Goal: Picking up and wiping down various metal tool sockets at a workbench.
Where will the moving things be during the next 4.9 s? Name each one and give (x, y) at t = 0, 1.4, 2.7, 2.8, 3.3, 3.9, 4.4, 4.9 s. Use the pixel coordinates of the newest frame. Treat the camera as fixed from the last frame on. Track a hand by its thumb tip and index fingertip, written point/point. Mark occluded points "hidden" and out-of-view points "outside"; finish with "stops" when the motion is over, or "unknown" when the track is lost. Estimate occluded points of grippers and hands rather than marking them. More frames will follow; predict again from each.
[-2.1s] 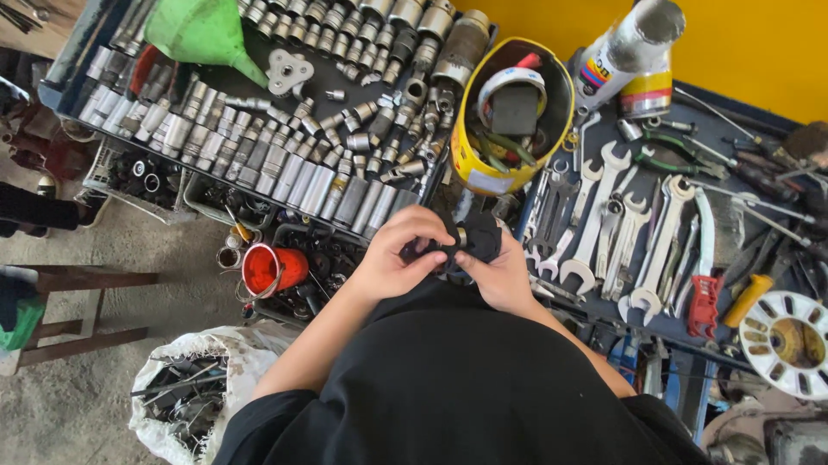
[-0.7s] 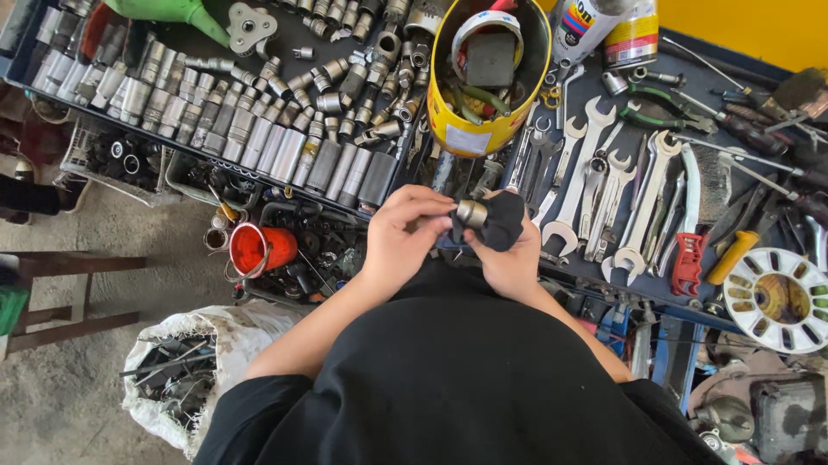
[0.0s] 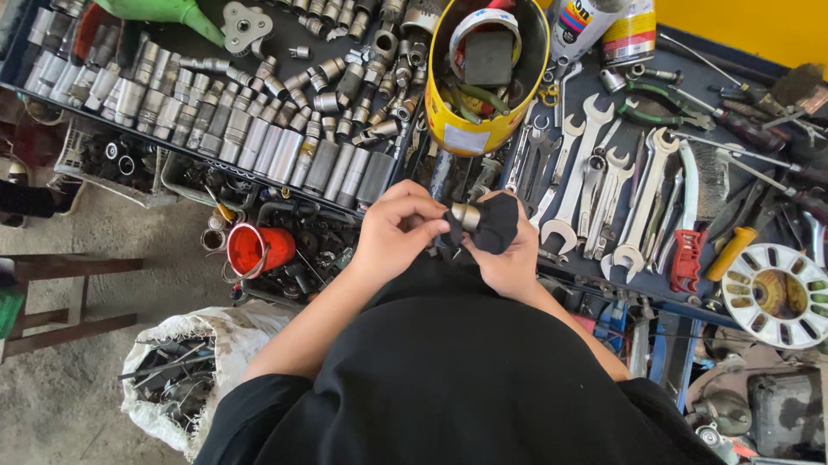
black cloth: (494, 222) (443, 206) (421, 166) (422, 166) (419, 168) (425, 168) (424, 169) (430, 165)
short steel socket: (466, 216) (411, 197) (388, 164) (389, 164) (391, 162) (399, 165) (393, 170) (399, 162)
left hand: (443, 226)/(441, 218) (392, 209)/(389, 203) (370, 182)/(367, 169) (369, 182)/(366, 168) (364, 173)/(358, 158) (365, 156)/(382, 163) (373, 174)/(376, 153) (374, 175)/(376, 144)
right hand: (461, 237)/(471, 220) (416, 217)/(420, 213) (396, 183)/(398, 172) (398, 183)/(399, 170) (392, 184)/(402, 168) (405, 185)/(414, 167) (396, 187)/(408, 168) (404, 180)/(420, 157)

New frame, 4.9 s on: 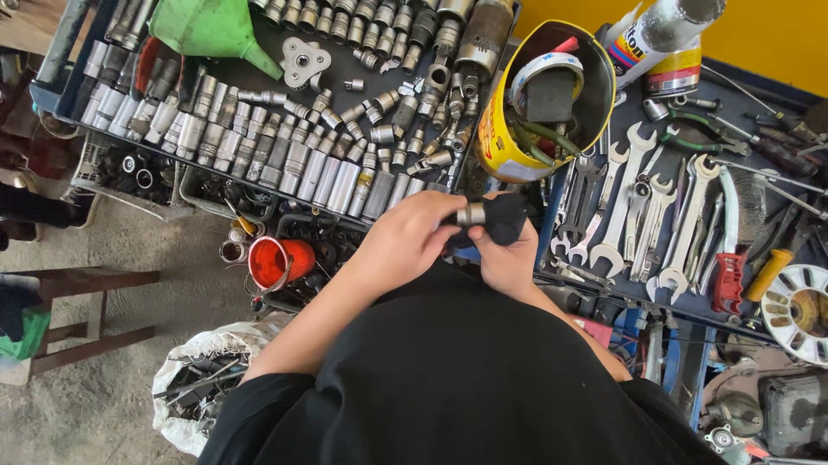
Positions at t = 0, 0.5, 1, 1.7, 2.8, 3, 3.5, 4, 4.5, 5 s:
black cloth: (503, 218) (509, 221) (497, 217) (492, 226) (474, 236) (474, 235) (465, 220) (447, 218) (459, 219) (445, 219)
short steel socket: (471, 214) (477, 213) (470, 216) (465, 218) (447, 229) (447, 229) (444, 217) (439, 207) stops
left hand: (451, 230)/(458, 203) (453, 269)/(463, 233) (436, 204)/(442, 201) (440, 227)/(447, 205) (425, 236)/(434, 210) (427, 245)/(432, 218) (423, 229)/(423, 205) (415, 224)/(418, 198) (421, 219)/(422, 196) (413, 232)/(424, 204)
right hand: (470, 228)/(484, 205) (472, 233)/(490, 209) (465, 229)/(477, 211) (458, 235)/(474, 222) (441, 244)/(459, 232) (439, 244)/(455, 222) (441, 230)/(455, 201) (436, 229)/(439, 217) (452, 237)/(443, 221) (439, 222)/(438, 218)

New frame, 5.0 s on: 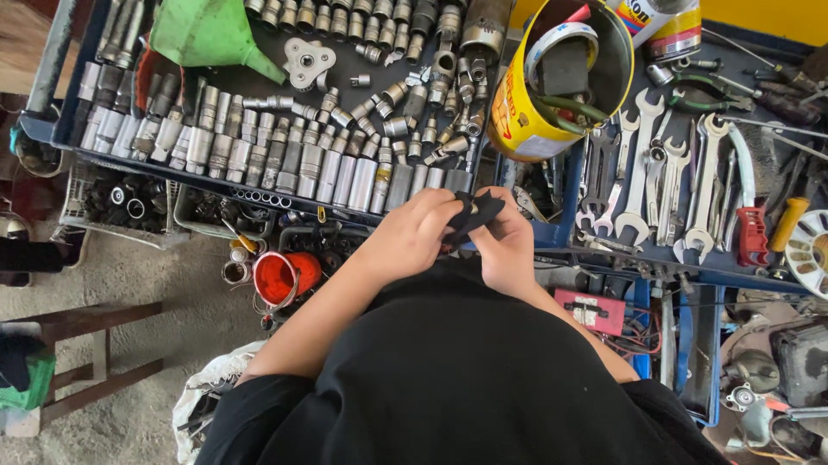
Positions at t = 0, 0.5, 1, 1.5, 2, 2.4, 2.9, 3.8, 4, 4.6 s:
black cloth: (476, 217) (474, 213) (488, 215) (521, 210) (542, 200) (551, 198) (551, 197) (543, 194) (539, 193) (544, 201)
short steel socket: (472, 207) (469, 205) (474, 206) (508, 203) (528, 193) (538, 192) (534, 189) (529, 186) (524, 184) (534, 191)
left hand: (445, 233)/(457, 204) (447, 218)/(450, 190) (454, 208)/(454, 188) (485, 217)/(490, 193) (504, 213)/(517, 187) (512, 210)/(525, 184) (515, 199)/(513, 174) (504, 202)/(514, 177) (501, 197)/(500, 172) (506, 208)/(521, 185)
right hand: (468, 220)/(468, 216) (464, 224)/(473, 213) (476, 225)/(475, 217) (501, 218)/(509, 211) (520, 207)/(525, 202) (529, 210)/(534, 201) (528, 206)/(532, 200) (519, 203)/(528, 190) (515, 202)/(524, 189) (526, 208)/(537, 191)

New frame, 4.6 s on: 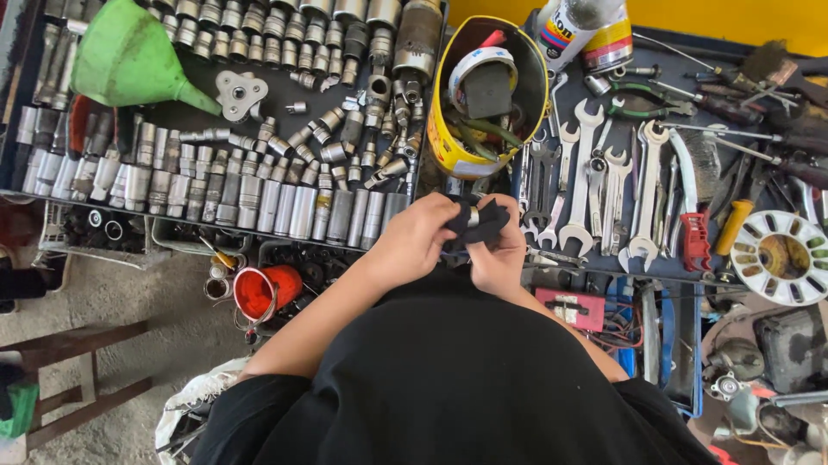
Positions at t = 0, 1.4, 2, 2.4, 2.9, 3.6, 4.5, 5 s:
black cloth: (483, 225) (486, 231) (481, 221) (490, 230) (485, 216) (449, 215) (426, 206) (423, 200)
short steel socket: (472, 216) (453, 231) (455, 225) (457, 240) (442, 228) (307, 125) (300, 119) (298, 120)
left hand: (447, 234)/(458, 211) (441, 236)/(450, 221) (447, 236)/(452, 192) (447, 251)/(454, 202) (437, 246)/(436, 199) (318, 140)/(312, 113) (312, 138)/(298, 117) (311, 140)/(298, 119)
right hand: (468, 232)/(475, 216) (481, 230)/(481, 222) (471, 242)/(467, 223) (477, 239)/(484, 227) (475, 223)/(480, 205) (453, 220)/(453, 206) (432, 213)/(428, 204) (429, 207)/(424, 197)

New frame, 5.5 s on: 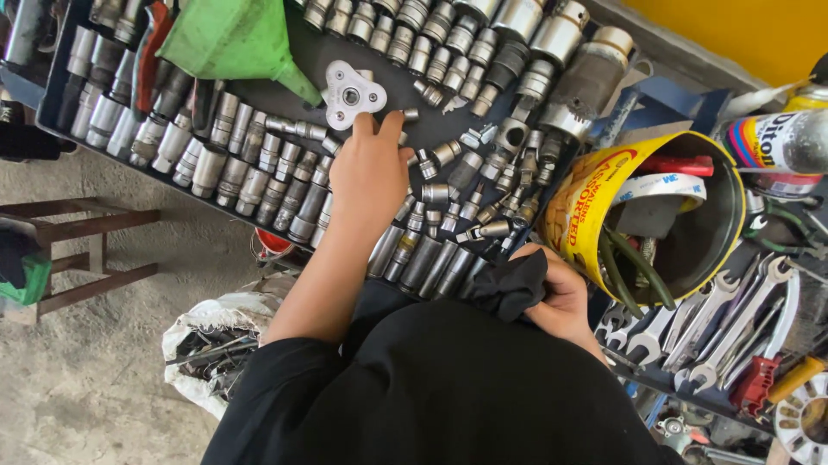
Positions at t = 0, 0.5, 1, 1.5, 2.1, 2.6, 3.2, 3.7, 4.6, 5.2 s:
black cloth: (510, 287) (511, 289) (497, 297) (556, 354) (530, 310) (548, 317) (452, 293) (489, 295) (488, 295) (537, 338)
short steel socket: (400, 137) (382, 134) stops
long knurled steel socket: (466, 169) (466, 169) (466, 169) (466, 169) (466, 169) (466, 169) (466, 169) hidden hidden (504, 343)
left hand: (406, 155)/(398, 117) (438, 192)/(413, 164) (445, 249)/(452, 243) (408, 217)/(384, 229) (449, 229)/(444, 217) (471, 254)/(454, 254) (395, 210)/(389, 201) (420, 172)/(438, 153) (431, 219)/(451, 165) (487, 381)/(515, 313)
right hand: (519, 300)/(513, 283) (516, 296)/(514, 282) (504, 300)/(501, 277) (587, 360)/(574, 324) (545, 304)/(537, 290) (569, 311)/(546, 274) (462, 299)/(453, 267) (497, 293)/(493, 271) (498, 292)/(492, 273) (508, 346)/(535, 328)

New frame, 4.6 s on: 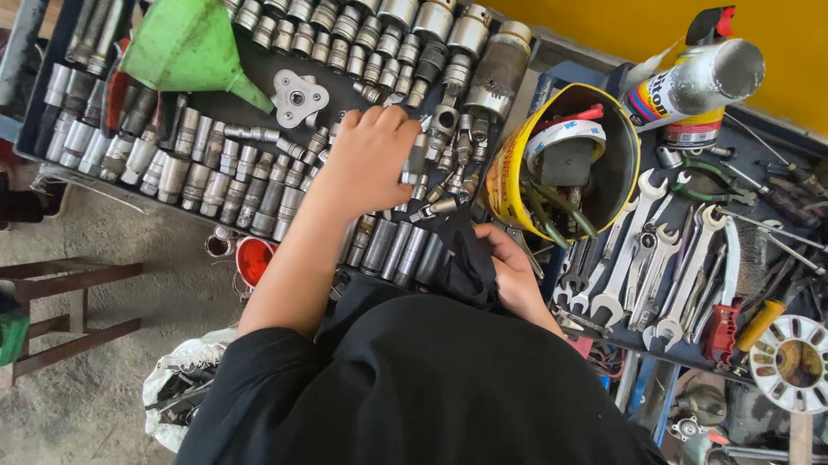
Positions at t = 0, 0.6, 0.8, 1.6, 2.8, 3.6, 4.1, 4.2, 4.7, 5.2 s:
black cloth: (466, 258) (503, 265) (509, 280) (544, 326) (586, 349) (565, 374) (524, 389) (518, 390) (508, 402) (486, 416)
long knurled steel socket: hidden (474, 274) (486, 298) (529, 351) (574, 370) (557, 371) (514, 405) (507, 409) (491, 402) (471, 429)
left hand: (403, 187)/(412, 136) (464, 308)/(479, 242) (479, 328)/(496, 266) (515, 382)/(545, 320) (564, 401)/(585, 348) (554, 408)/(575, 369) (508, 425)/(513, 377) (500, 433)/(506, 379) (486, 439)/(497, 390) (463, 460)/(480, 397)
right hand: (474, 254)/(466, 238) (482, 282)/(496, 250) (499, 290)/(501, 279) (538, 332)/(552, 323) (574, 353)/(585, 333) (556, 361)/(549, 325) (515, 377)/(511, 349) (511, 378)/(508, 353) (498, 393)/(496, 367) (482, 400)/(470, 376)

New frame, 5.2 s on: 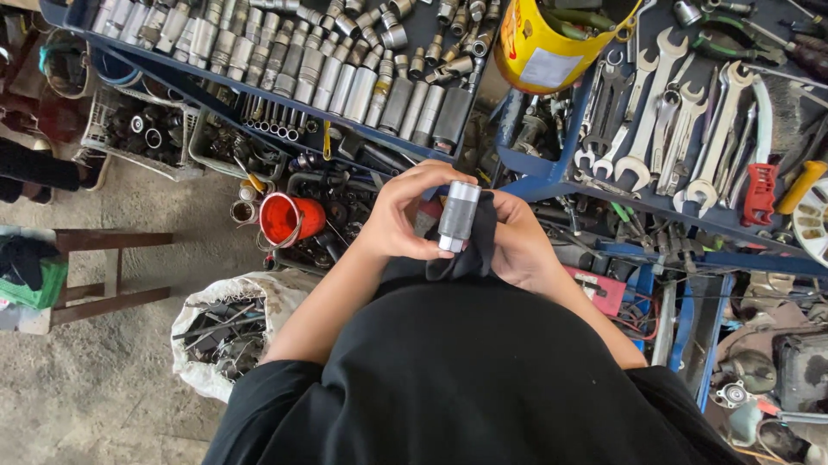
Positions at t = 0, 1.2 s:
black cloth: (477, 240) (447, 280)
long knurled steel socket: (458, 216) (428, 251)
left hand: (452, 252)/(465, 185) (415, 292)/(444, 220)
right hand: (472, 218)/(461, 203) (444, 255)/(436, 239)

